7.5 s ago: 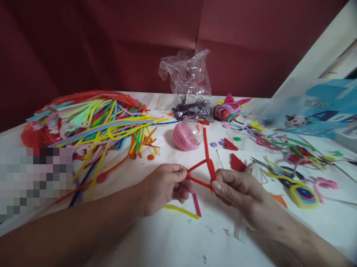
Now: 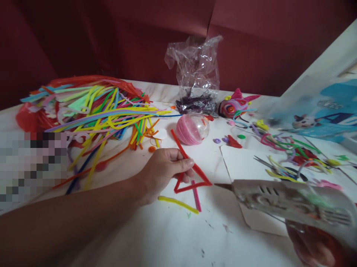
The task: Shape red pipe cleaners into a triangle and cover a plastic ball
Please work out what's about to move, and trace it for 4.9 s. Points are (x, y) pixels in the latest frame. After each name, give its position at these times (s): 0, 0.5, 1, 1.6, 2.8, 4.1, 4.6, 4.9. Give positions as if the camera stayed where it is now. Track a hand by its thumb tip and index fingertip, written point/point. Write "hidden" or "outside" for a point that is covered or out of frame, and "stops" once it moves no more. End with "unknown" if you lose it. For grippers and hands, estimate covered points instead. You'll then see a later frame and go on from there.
red pipe cleaner triangle: (191, 173) (188, 168) (188, 172) (189, 168) (205, 165) (222, 161) (225, 162) (226, 164)
white hot glue gun: hidden hidden (324, 199) (223, 185) (227, 186) stops
left hand: (195, 161)/(190, 168) (192, 158)/(188, 164) (194, 160)/(189, 168) (195, 158)/(190, 165) (210, 151)/(206, 158) (221, 152)/(222, 158) (223, 156)/(220, 159) (222, 156)/(220, 160)

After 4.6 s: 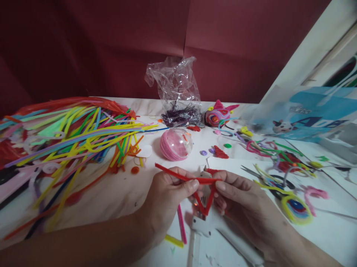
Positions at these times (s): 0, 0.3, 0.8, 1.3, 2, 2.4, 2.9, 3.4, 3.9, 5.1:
red pipe cleaner triangle: (202, 188) (202, 191) (205, 211) (208, 216) (206, 224) (205, 220) (204, 216) (202, 213) (201, 212) (193, 197)
left hand: (199, 181)/(198, 184) (199, 182)/(198, 185) (209, 203)/(204, 205) (212, 206)/(209, 208) (208, 209)/(200, 213) (209, 204)/(202, 209) (211, 201)/(206, 202) (207, 198)/(203, 199) (205, 197)/(201, 196) (192, 180)/(188, 186)
right hand: (214, 183)/(213, 184) (217, 183)/(215, 194) (206, 204)/(208, 209) (212, 206)/(212, 212) (204, 212)/(209, 222) (203, 210)/(209, 217) (207, 206)/(213, 219) (204, 204)/(211, 217) (204, 201)/(209, 214) (218, 111)/(215, 100)

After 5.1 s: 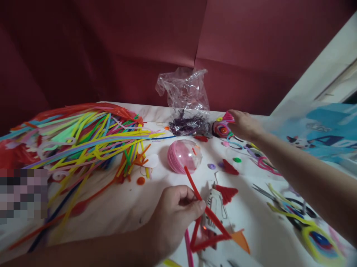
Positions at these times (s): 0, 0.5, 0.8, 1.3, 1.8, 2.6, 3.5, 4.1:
red pipe cleaner triangle: (206, 222) (203, 219) (202, 218) (203, 218) (202, 216) (200, 214) (208, 237) (207, 229)
pink decorated pipe cleaner fish ball: (224, 127) (231, 129) (236, 133) (232, 130) (236, 132) (234, 135) stops
left hand: (205, 203)/(200, 209) (200, 198)/(194, 205) (202, 197)/(196, 204) (203, 198)/(196, 205) (202, 196)/(195, 203) (199, 195)/(195, 203) (209, 213)/(205, 223) (205, 205)/(202, 213)
right hand: (230, 123)/(226, 113) (244, 131)/(245, 131) (249, 130)/(256, 123) (242, 130)/(244, 127) (253, 132)/(252, 130) unknown

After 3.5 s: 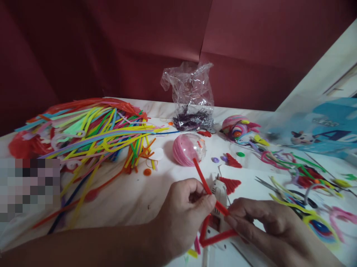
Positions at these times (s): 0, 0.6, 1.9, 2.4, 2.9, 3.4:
red pipe cleaner triangle: (215, 217) (213, 211) (221, 228) (223, 234) (222, 231) (224, 221)
left hand: (216, 197)/(212, 206) (211, 190)/(209, 197) (221, 203)/(215, 212) (224, 209)/(215, 217) (221, 204)/(214, 209) (224, 199)/(219, 210)
right hand: (224, 215)/(228, 235) (225, 217)/(239, 240) (229, 212)/(233, 231) (222, 220)/(231, 242) (230, 217)/(237, 239) (223, 219)/(232, 232)

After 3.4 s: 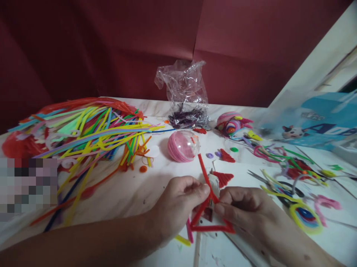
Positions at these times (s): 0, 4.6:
left hand: (212, 189)/(208, 200) (97, 129)/(97, 127)
right hand: (210, 207)/(220, 220) (185, 167)/(198, 182)

